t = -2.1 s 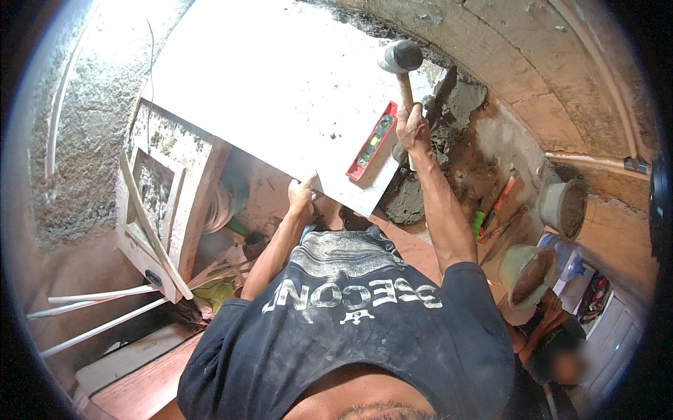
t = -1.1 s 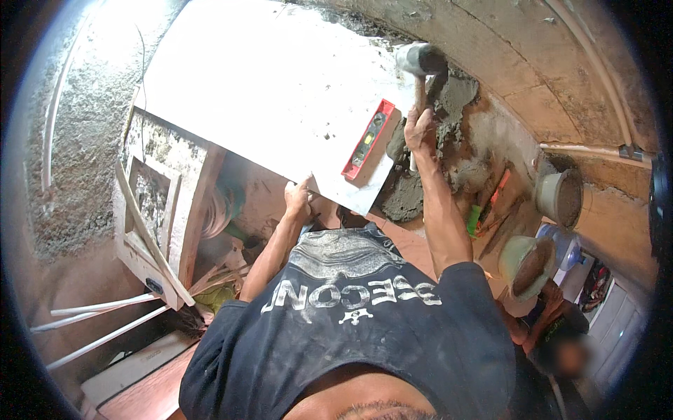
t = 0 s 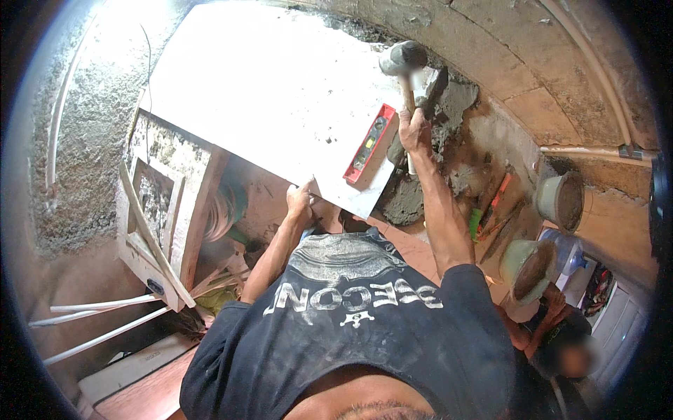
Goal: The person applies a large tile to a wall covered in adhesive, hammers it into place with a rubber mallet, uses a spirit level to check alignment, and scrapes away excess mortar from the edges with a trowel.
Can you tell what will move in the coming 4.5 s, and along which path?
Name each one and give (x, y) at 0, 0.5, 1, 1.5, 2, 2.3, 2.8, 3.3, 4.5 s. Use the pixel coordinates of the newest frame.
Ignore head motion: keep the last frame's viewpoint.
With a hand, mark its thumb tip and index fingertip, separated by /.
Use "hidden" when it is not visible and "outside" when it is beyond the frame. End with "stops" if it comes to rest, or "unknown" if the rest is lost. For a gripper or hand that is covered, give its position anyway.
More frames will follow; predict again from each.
rubber mallet with wooden handle: (406, 85) (410, 85) (415, 94) (413, 121) (402, 163) (370, 141) (340, 131) (311, 140) (289, 139)
left hand: (312, 177)/(308, 179) (311, 177)/(307, 179) (312, 180)/(309, 183) (299, 173)/(298, 179) (223, 143)/(226, 142) (229, 139)/(229, 143) stops
right hand: (402, 108)/(409, 116) (405, 106)/(413, 114) (409, 115)/(417, 122) (408, 145)/(408, 155) (389, 190)/(393, 197) (357, 166)/(366, 167) (327, 161)/(336, 162) (310, 162)/(322, 162) (287, 159)/(298, 153)

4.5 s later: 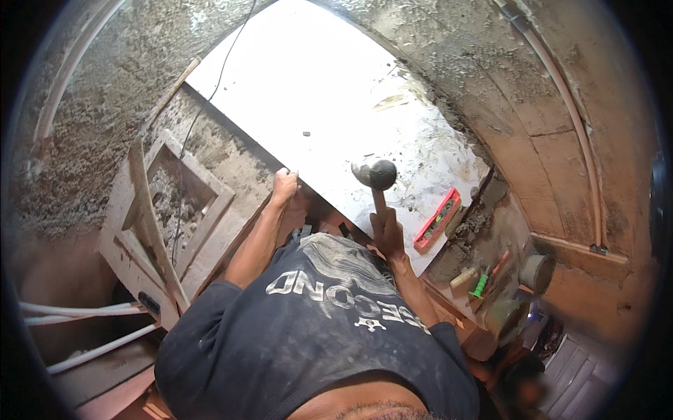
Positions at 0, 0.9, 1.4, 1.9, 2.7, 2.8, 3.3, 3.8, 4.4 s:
rubber mallet with wooden handle: (379, 197) (382, 209) (374, 208) (384, 193) (409, 226) (417, 219) (430, 195) (455, 193) (437, 153)
left hand: (299, 167)/(297, 176) (307, 177)/(299, 174) (306, 176)/(298, 176) (304, 175)/(296, 173) (301, 176)/(293, 175) (300, 175)/(293, 176) (348, 140)/(339, 122) (358, 117)/(356, 92) (364, 119)/(360, 87)
right hand: (374, 216)/(383, 213) (377, 227)/(384, 224) (371, 225)/(377, 222) (375, 210)/(383, 211) (399, 242)/(399, 245) (401, 234)/(399, 238) (413, 204)/(406, 215) (429, 202)/(417, 208) (412, 164)/(410, 172)

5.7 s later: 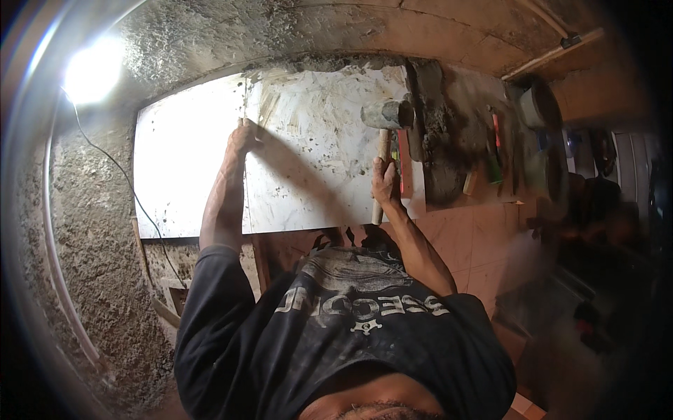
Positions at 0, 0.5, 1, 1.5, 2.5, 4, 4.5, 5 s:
rubber mallet with wooden handle: (384, 140) (377, 164) (371, 174) (453, 128) (496, 114) stops
left hand: (260, 148)/(246, 120) (255, 153)/(255, 132) (253, 154)/(240, 124) (339, 196)/(318, 168) (273, 224)/(266, 230) (246, 231)/(249, 233) (233, 237)/(234, 238) (231, 234)/(233, 239)
right hand: (373, 161)/(382, 167) (372, 187)/(372, 194) (369, 204)/(376, 199) (449, 148)/(448, 158) (431, 191)/(427, 180) (419, 196)/(413, 183) (408, 222)/(405, 196) (426, 196)/(425, 177)

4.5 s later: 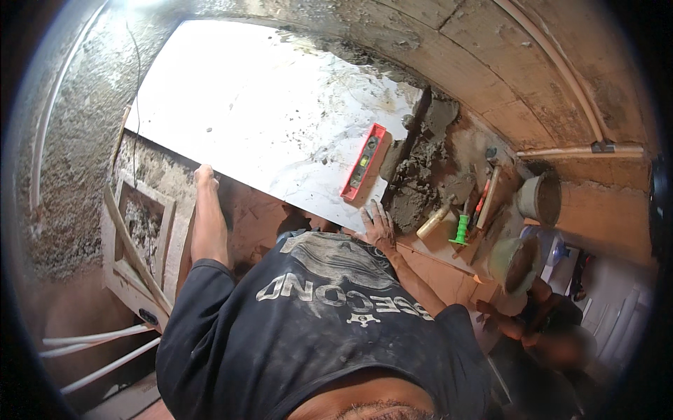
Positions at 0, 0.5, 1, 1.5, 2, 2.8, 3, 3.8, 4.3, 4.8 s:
mortar trowel with wooden handle: (446, 208) (446, 208) (440, 210) (409, 206) (411, 188) (441, 125) (443, 118) (421, 166) (429, 142) (413, 184)
left hand: (206, 163)/(207, 165) (205, 159)/(205, 164) (314, 155)/(308, 118) stops
right hand: (355, 234)/(364, 209) (382, 218)/(390, 200) (435, 218)/(433, 213) (421, 217)/(417, 204) (424, 199)/(424, 187) (450, 131)/(440, 133) (452, 122)/(442, 123) (431, 171)/(420, 174) (438, 147)/(426, 150) (420, 197)/(412, 195)

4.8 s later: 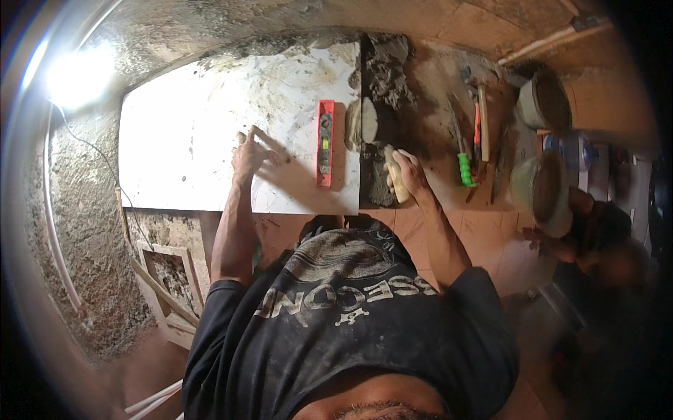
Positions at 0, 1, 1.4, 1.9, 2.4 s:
mortar trowel with wooden handle: (384, 145) (400, 198) (390, 224) (369, 227) (359, 229)
left hand: (272, 158)/(253, 127) (275, 153)/(256, 125) (276, 154)/(262, 129) (300, 213)/(303, 205) (329, 208)/(338, 208)
right hand: (396, 155)/(390, 155) (399, 212)/(408, 205) (391, 242)/(393, 234) (383, 235)/(374, 242) (368, 231)/(361, 242)

